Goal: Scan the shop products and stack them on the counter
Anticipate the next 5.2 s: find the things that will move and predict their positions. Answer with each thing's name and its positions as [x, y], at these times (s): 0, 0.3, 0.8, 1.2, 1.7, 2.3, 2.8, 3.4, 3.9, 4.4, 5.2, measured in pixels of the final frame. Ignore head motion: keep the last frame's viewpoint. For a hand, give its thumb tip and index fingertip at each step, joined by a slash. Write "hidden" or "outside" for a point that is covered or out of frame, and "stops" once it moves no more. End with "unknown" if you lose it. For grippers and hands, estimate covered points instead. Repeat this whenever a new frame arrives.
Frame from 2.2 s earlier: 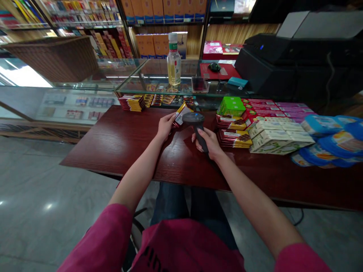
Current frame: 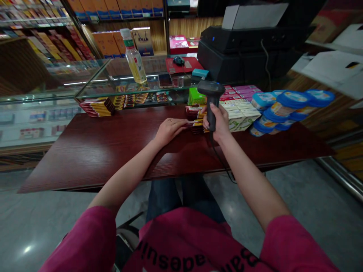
black handheld barcode scanner: [212, 100] [180, 108] [162, 121] [163, 121] [162, 120] [163, 120] [197, 119] [203, 128] [163, 126] stops
yellow and maroon snack packet: [196, 122] [157, 110] [150, 114] [142, 106] [89, 102] [93, 100] stops
yellow and maroon snack packet: hidden hidden [199, 122] [199, 122] [199, 122] [199, 122] [186, 119] [173, 117] [149, 119] [149, 117] [100, 127]
left hand: [185, 127]/[189, 123] [148, 111]/[149, 112] [143, 113]/[144, 114] [132, 111]/[133, 110] [78, 107]/[84, 104] [83, 110]/[83, 99] [190, 129]/[193, 119] [162, 116]/[164, 117] [142, 117]/[145, 119] [140, 119]/[143, 118] [91, 136]/[95, 125]
right hand: [210, 101]/[208, 107] [179, 113]/[181, 115] [159, 125]/[161, 126] [160, 124]/[164, 125] [159, 124]/[163, 129] [161, 123]/[164, 127] [194, 124]/[195, 125] [202, 133]/[201, 134] [159, 130]/[163, 131] [159, 130]/[163, 131] [158, 131]/[163, 134]

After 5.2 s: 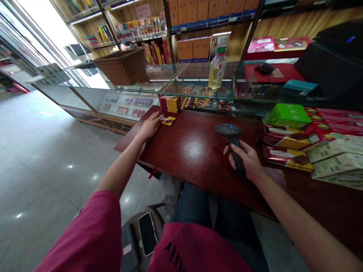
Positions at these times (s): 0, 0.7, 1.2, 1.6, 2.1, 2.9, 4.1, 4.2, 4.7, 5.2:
black handheld barcode scanner: [233, 140] [237, 139] [325, 183] [312, 177] [246, 143] [239, 142] [282, 148] [309, 156] [334, 176] [259, 142]
yellow and maroon snack packet: [286, 156] [286, 156] [287, 159] [270, 145] [220, 127] [184, 117] [168, 115] stops
yellow and maroon snack packet: hidden hidden hidden hidden [292, 161] [292, 161] [292, 161] [292, 161] [298, 167] [227, 125]
left hand: [159, 126]/[164, 117] [175, 124]/[175, 114] [269, 164]/[287, 152] [243, 146]/[250, 142] [213, 127]/[215, 126] [175, 122]/[181, 118] [191, 125]/[196, 114] [220, 138]/[228, 129] [267, 161]/[280, 156] [215, 121]/[218, 122]
right hand: [229, 144]/[230, 148] [235, 144]/[234, 147] [320, 188]/[312, 185] [309, 185]/[300, 181] [245, 148]/[242, 149] [238, 145]/[234, 146] [281, 153]/[272, 151] [305, 164]/[294, 161] [332, 184]/[320, 179] [261, 144]/[253, 145]

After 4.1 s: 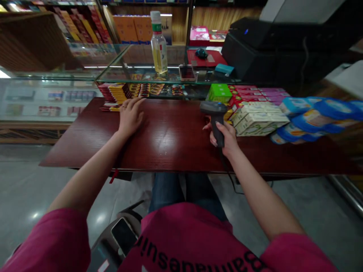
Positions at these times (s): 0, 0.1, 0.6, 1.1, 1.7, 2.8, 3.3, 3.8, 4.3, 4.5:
black handheld barcode scanner: [216, 118] [231, 120] [244, 130] [201, 117] [192, 118] [191, 118] [229, 123] [238, 128] [194, 120] [195, 120]
yellow and maroon snack packet: [220, 126] [220, 126] [227, 130] [176, 107] [173, 105] [113, 105] [116, 104] stops
yellow and maroon snack packet: hidden hidden hidden [223, 128] [223, 128] [223, 128] [223, 128] [213, 121] [179, 107] [178, 109]
left hand: [144, 114]/[146, 100] [174, 120]/[179, 111] [212, 132]/[219, 126] [168, 106]/[172, 107] [166, 107]/[169, 106] [106, 113]/[111, 104] [199, 126]/[204, 120] [197, 123]/[200, 120] [172, 106]/[174, 110] [171, 108]/[174, 110]
right hand: [215, 122]/[211, 123] [229, 126]/[225, 127] [243, 135]/[239, 135] [202, 118]/[199, 121] [191, 121]/[191, 123] [189, 121]/[189, 124] [227, 128]/[225, 129] [236, 134]/[232, 133] [193, 122]/[192, 124] [193, 122]/[190, 123]

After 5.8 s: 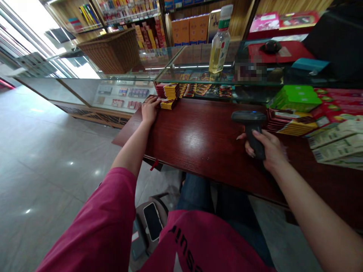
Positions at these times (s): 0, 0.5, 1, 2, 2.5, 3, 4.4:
black handheld barcode scanner: [252, 128] [296, 117] [297, 112] [239, 120] [253, 118] [254, 118] [284, 119]
yellow and maroon snack packet: [290, 117] [278, 116] [266, 116] [219, 97] [168, 97] stops
yellow and maroon snack packet: hidden hidden hidden [293, 118] [293, 118] [293, 118] [239, 103]
left hand: [158, 108]/[162, 100] [217, 116]/[229, 103] [253, 118]/[264, 113] [210, 105]/[212, 101] [161, 102]/[165, 98] [156, 107]/[161, 97] [227, 104]/[229, 104]
right hand: [250, 131]/[247, 133] [278, 128]/[283, 123] [278, 134]/[300, 112] [238, 139]/[241, 124] [244, 130]/[249, 128] [244, 130]/[249, 128] [271, 132]/[276, 131]

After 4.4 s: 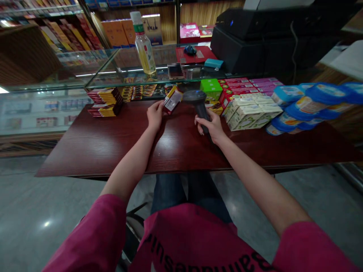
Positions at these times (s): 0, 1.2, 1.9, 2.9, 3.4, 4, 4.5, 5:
black handheld barcode scanner: [199, 106] [180, 107] [157, 106] [185, 95] [240, 109] [181, 115] [163, 117] [166, 116]
yellow and maroon snack packet: [172, 99] [164, 98] [103, 107] [102, 104] [102, 104] [102, 104] [102, 104] hidden
yellow and maroon snack packet: hidden [207, 106] [207, 106] [207, 106] [213, 105] [156, 105] [150, 106] [123, 96]
left hand: [165, 101]/[167, 101] [159, 105]/[160, 103] [92, 114]/[99, 108] [143, 116]/[150, 102] [201, 114]/[208, 107] [151, 107]/[152, 105] [145, 108]/[149, 107] [117, 105]/[120, 99]
right hand: [194, 118]/[199, 116] [175, 118]/[182, 118] [153, 117]/[161, 115] [177, 110]/[184, 100] [226, 122]/[232, 116] [179, 126]/[183, 121] [160, 127]/[163, 121] [161, 126]/[168, 124]

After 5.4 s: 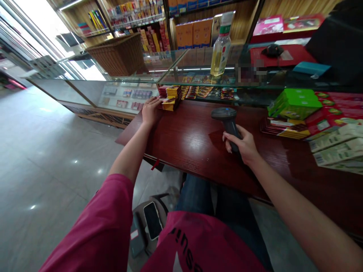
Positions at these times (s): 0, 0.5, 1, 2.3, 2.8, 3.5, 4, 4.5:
black handheld barcode scanner: [229, 124] [230, 123] [305, 119] [263, 128] [231, 120] [239, 119] [314, 139] [280, 129]
yellow and maroon snack packet: [286, 125] [286, 125] [286, 125] [239, 108] [173, 98] [168, 96] [172, 96] [172, 96]
yellow and maroon snack packet: hidden hidden hidden [286, 126] [286, 126] [286, 126] [280, 129] [242, 109]
left hand: [158, 105]/[165, 101] [160, 105]/[165, 95] [253, 127]/[266, 112] [224, 113]/[226, 110] [164, 103]/[168, 99] [162, 104]/[167, 91] [263, 134]/[278, 121] [230, 112]/[232, 111]
right hand: [222, 132]/[227, 133] [224, 131]/[229, 133] [277, 130]/[294, 123] [256, 141]/[258, 138] [226, 130]/[229, 131] [233, 128]/[236, 130] [299, 148]/[304, 151] [273, 142]/[273, 144]

